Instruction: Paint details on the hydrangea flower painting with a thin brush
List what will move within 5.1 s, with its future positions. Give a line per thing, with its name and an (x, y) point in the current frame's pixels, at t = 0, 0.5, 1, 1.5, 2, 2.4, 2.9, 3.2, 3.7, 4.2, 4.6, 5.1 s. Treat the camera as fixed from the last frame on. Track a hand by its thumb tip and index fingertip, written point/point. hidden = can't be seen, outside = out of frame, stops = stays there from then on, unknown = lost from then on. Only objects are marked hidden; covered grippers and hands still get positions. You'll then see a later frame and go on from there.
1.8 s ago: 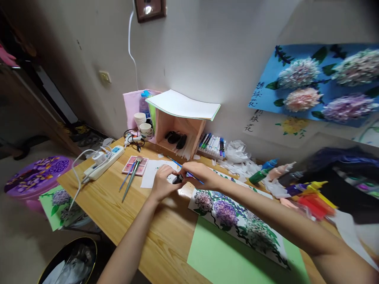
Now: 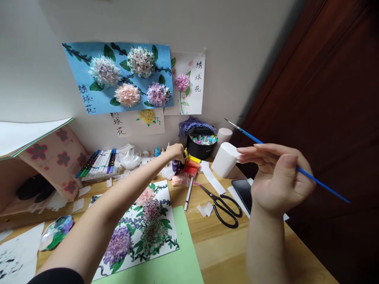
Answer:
thin blue paintbrush: (287, 161) (284, 161) (266, 163) (158, 187) (5, 267) outside outside outside outside outside outside outside
left hand: (184, 165)/(183, 158) (184, 166)/(183, 159) (182, 158)/(179, 151) outside outside outside outside outside outside outside outside outside
right hand: (290, 151)/(259, 148) (288, 152)/(256, 148) (265, 153)/(234, 156) (166, 176)/(157, 182) outside outside outside outside outside outside outside outside

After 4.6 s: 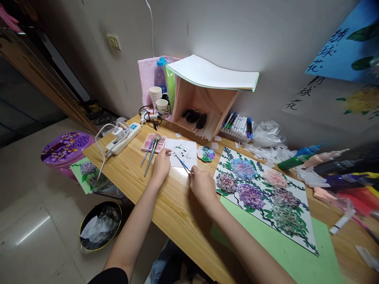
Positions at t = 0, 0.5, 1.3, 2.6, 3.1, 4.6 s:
thin blue paintbrush: (185, 166) (186, 166) (186, 164) (186, 161) (193, 167) (283, 161)
small round paint palette: (206, 154) (206, 154) (206, 154) (206, 154) (206, 154) (212, 148)
left hand: (165, 158)/(172, 152) (165, 157)/(173, 153) (165, 157)/(173, 154) (167, 156)/(174, 154) (166, 157)/(174, 154) (205, 145)/(203, 148)
right hand: (194, 175)/(192, 175) (196, 177)/(192, 179) (191, 171)/(189, 171) (191, 169)/(188, 169) (206, 177)/(200, 178) (296, 161)/(286, 159)

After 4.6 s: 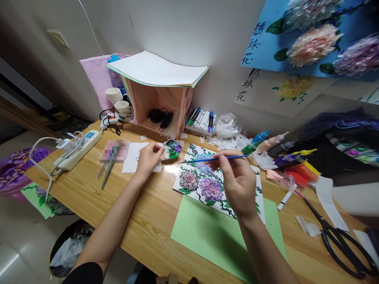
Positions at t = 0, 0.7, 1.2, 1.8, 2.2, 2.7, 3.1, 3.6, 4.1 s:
thin blue paintbrush: (213, 159) (197, 160) (202, 159) (234, 181) (326, 211) (341, 208) (311, 177) (249, 192) (225, 200)
small round paint palette: (171, 150) (174, 153) (177, 154) (173, 153) (192, 166) (243, 191) (208, 163) (189, 154) (189, 156)
left hand: (163, 148)/(162, 151) (168, 152)/(165, 156) (170, 153)/(166, 156) (167, 153)/(163, 154) (185, 164)/(179, 164) (239, 189)/(225, 187) (203, 164)/(193, 163) (182, 154)/(176, 155) (182, 155)/(178, 157)
right hand: (222, 158)/(216, 157) (201, 163)/(197, 162) (206, 160)/(201, 159) (241, 181)/(231, 180) (344, 214)/(329, 210) (356, 214)/(341, 207) (318, 179)/(301, 173) (253, 193)/(245, 194) (229, 202)/(222, 202)

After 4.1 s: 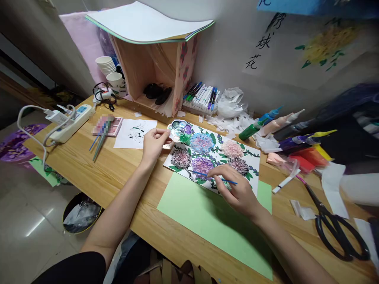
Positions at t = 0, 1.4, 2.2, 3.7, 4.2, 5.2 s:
thin blue paintbrush: (212, 177) (220, 175) (226, 150) (210, 169) (232, 157) (212, 168)
small round paint palette: (180, 132) (182, 134) (191, 141) (185, 137) (189, 141) (189, 140)
left hand: (172, 130)/(169, 133) (173, 132)/(170, 134) (184, 137)/(179, 140) (178, 134)/(174, 137) (183, 136)/(178, 139) (182, 136)/(177, 139)
right hand: (216, 179)/(208, 178) (221, 174)/(213, 176) (228, 148)/(217, 150) (211, 168)/(204, 172) (236, 157)/(224, 157) (216, 165)/(208, 173)

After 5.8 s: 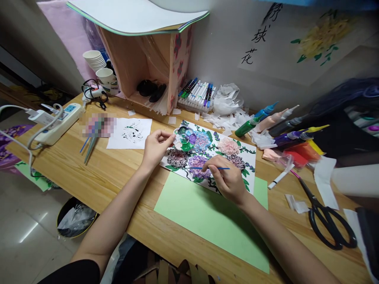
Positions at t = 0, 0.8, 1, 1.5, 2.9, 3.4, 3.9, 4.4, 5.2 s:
thin blue paintbrush: (207, 168) (209, 168) (227, 163) (230, 164) (211, 175) (211, 180) (208, 177) (217, 174) (241, 179)
right hand: (211, 167)/(202, 172) (214, 167)/(204, 171) (232, 164)/(219, 164) (236, 164)/(221, 165) (213, 173)/(206, 179) (210, 179)/(203, 182) (207, 176)/(201, 180) (219, 174)/(208, 177) (243, 181)/(225, 178)

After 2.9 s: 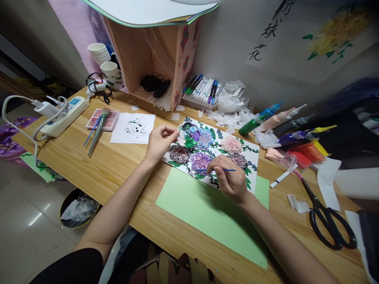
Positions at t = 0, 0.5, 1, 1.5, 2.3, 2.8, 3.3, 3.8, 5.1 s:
thin blue paintbrush: (214, 170) (214, 176) (211, 172) (220, 170) (244, 175) (221, 191) (218, 190) (224, 189) (225, 182)
right hand: (216, 169)/(208, 175) (213, 175)/(205, 177) (210, 171)/(203, 175) (223, 170)/(211, 172) (246, 177)/(228, 174) (226, 196)/(214, 192) (223, 195)/(212, 193) (229, 192)/(217, 190) (229, 182)/(219, 184)

